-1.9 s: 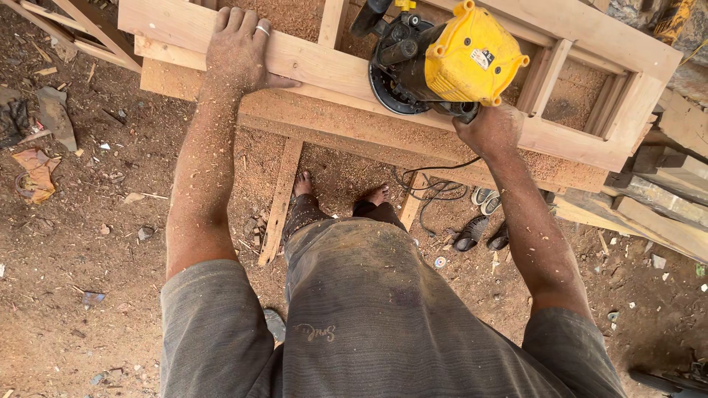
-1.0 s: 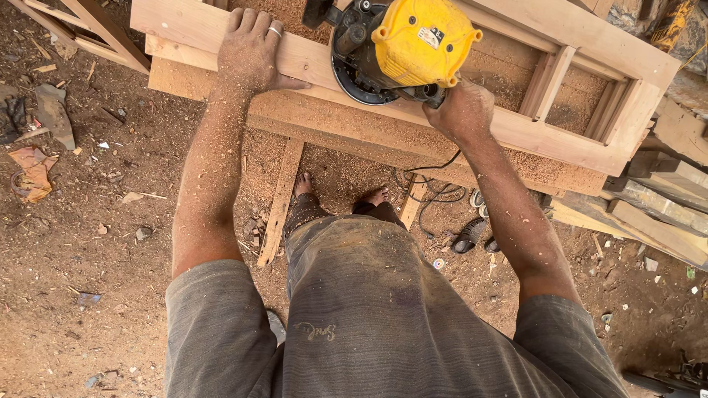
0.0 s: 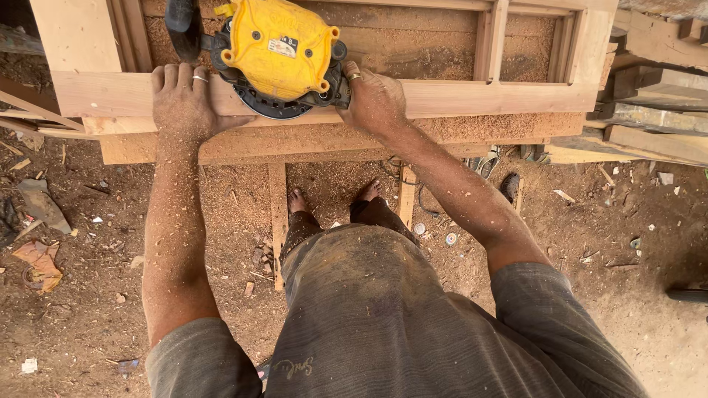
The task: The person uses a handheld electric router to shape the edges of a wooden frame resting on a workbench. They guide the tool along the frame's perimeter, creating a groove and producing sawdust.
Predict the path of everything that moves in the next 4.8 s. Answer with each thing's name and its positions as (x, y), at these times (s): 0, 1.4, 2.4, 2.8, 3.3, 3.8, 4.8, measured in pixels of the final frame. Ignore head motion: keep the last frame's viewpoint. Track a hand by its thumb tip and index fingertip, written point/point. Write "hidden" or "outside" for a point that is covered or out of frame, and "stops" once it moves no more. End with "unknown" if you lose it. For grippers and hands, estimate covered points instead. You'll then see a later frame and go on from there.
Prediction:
yellow and black electric router: (277, 57) (392, 62) (303, 51) (305, 47) (307, 27) (308, 4) outside
long wooden frame with three openings: (341, 40) (354, 39) (365, 38) (369, 37) (384, 37) (376, 38) (384, 38)
left hand: (249, 119)/(196, 72) (241, 128)/(183, 79) (264, 117)/(210, 63) (267, 120)/(214, 68) (267, 124)/(217, 71) (268, 127)/(217, 74) (294, 41)/(243, 14)
right hand: (341, 102)/(350, 66) (421, 112)/(434, 87) (352, 88)/(358, 50) (352, 77)/(361, 39) (358, 65)/(372, 18) (361, 24)/outside (355, 21)/outside

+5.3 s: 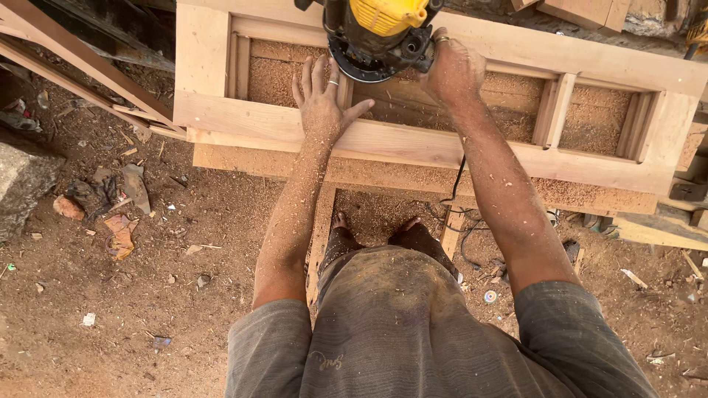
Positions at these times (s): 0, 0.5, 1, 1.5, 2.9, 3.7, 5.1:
yellow and black electric router: (379, 24) (417, 21) (450, 28) (495, 40) (566, 59) (561, 91) (579, 125)
long wooden frame with three openings: (445, 95) (437, 88) (437, 91) (417, 90) (408, 94) (415, 90) (435, 83)
left hand: (375, 105)/(332, 61) (401, 108)/(360, 62) (425, 117)/(391, 66) (458, 124)/(431, 68) (486, 117)/(496, 68) (485, 133)/(493, 94) (311, 111)/(287, 85)
right hand: (424, 73)/(441, 36) (447, 75)/(469, 48) (475, 87)/(497, 58) (512, 104)/(536, 78) (562, 120)/(596, 107) (553, 150)/(585, 133) (556, 184)/(582, 175)

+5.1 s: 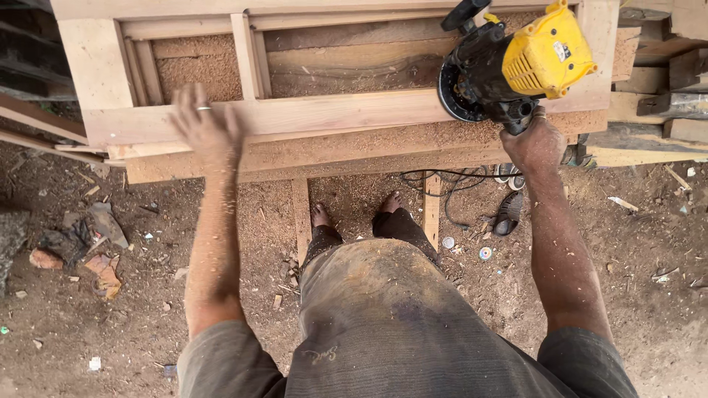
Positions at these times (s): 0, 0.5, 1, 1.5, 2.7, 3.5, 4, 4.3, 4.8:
yellow and black electric router: (518, 66) (443, 73) (327, 78) (268, 79) (256, 69) (278, 90) (332, 87) (345, 97) (345, 62)
long wooden frame with three openings: (360, 51) (343, 60) (352, 66) (356, 60) (373, 37) (393, 50) (409, 42) (401, 47) (413, 49)
left hand: (238, 106)/(203, 84) (184, 113)/(155, 99) (190, 110)/(161, 96) (193, 108)/(164, 92) (198, 101)/(174, 86) (214, 107)/(189, 90) (234, 101)/(208, 80) (159, 60)/(117, 56) (165, 61)/(135, 70)
right hand: (505, 133)/(530, 118) (450, 133)/(471, 108) (365, 128)/(379, 101) (326, 113)/(329, 85) (329, 108)/(333, 72) (344, 119)/(354, 90) (375, 119)/(381, 89) (378, 123)/(382, 93) (374, 93)/(379, 71)

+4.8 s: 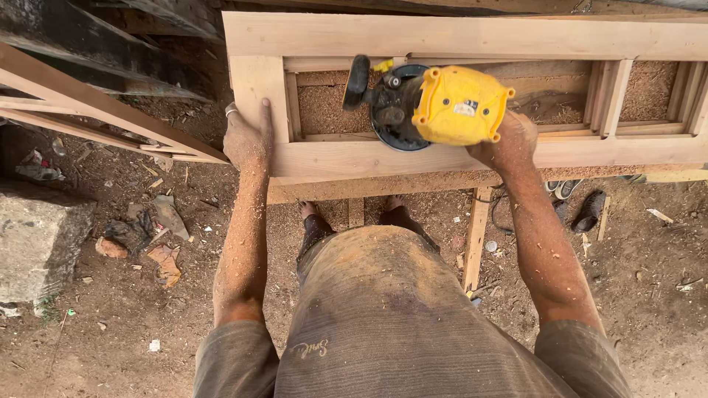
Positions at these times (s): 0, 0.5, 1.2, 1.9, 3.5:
yellow and black electric router: (440, 106) (445, 51) (512, 52) (600, 48) (673, 93)
long wooden frame with three openings: (511, 97) (505, 99) (512, 96) (505, 89) (502, 75)
left hand: (265, 101)/(231, 105) (266, 102)/(233, 107) (278, 101)/(240, 108) (280, 96)/(247, 109) (280, 90)/(248, 95)
right hand: (466, 138)/(477, 118) (459, 92)/(477, 64) (516, 98)/(543, 80) (592, 100)/(621, 92) (650, 143)/(679, 139)

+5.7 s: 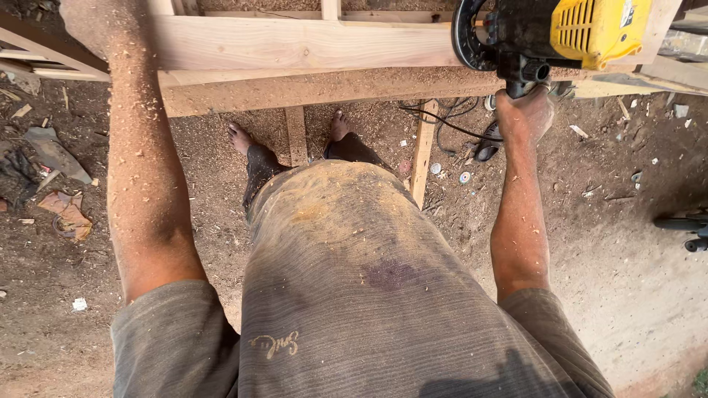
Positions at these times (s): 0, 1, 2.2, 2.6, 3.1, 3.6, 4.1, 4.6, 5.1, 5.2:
yellow and black electric router: (553, 31) (514, 10) outside outside outside outside outside outside outside outside
long wooden frame with three openings: (426, 11) outside outside outside outside outside outside outside outside outside
right hand: (508, 97)/(526, 89) (476, 93)/(511, 75) outside outside outside outside outside outside outside outside

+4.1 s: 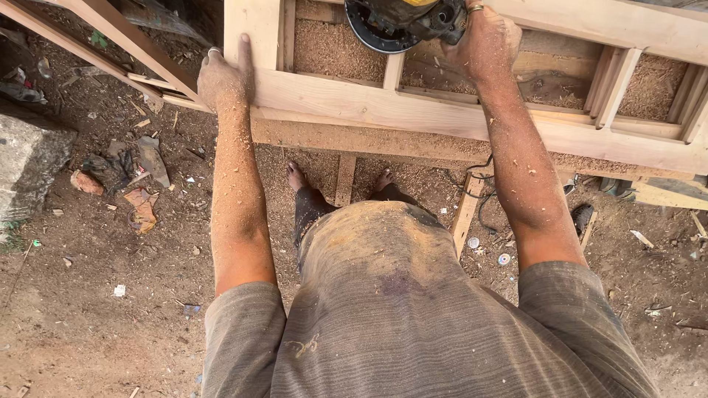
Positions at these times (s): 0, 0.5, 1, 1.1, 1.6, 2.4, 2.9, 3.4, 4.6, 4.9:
yellow and black electric router: (400, 15) outside outside outside (416, 5) (415, 43) (412, 54) (405, 71) (416, 55) (424, 62)
long wooden frame with three openings: (504, 69) (522, 56) (487, 85) (491, 88) (501, 82) (502, 80) (502, 79) (502, 75) (512, 74) (515, 74)
left hand: (246, 37)/(218, 55) (256, 42)/(225, 48) (315, 55)/(292, 0) (323, 55)/outside (330, 54)/(317, 1) (313, 43)/(324, 8) (312, 51)/(325, 17) (315, 52)/(329, 22) (333, 35)/(342, 4) (330, 48)/(339, 10)
right hand: (443, 41)/outside (465, 19)/outside (443, 49)/(455, 19) (443, 49)/(459, 23) (451, 68)/(465, 41) (442, 102)/(462, 79) (439, 111)/(458, 81) (428, 128)/(446, 110) (443, 107)/(460, 81) (448, 115)/(463, 89)

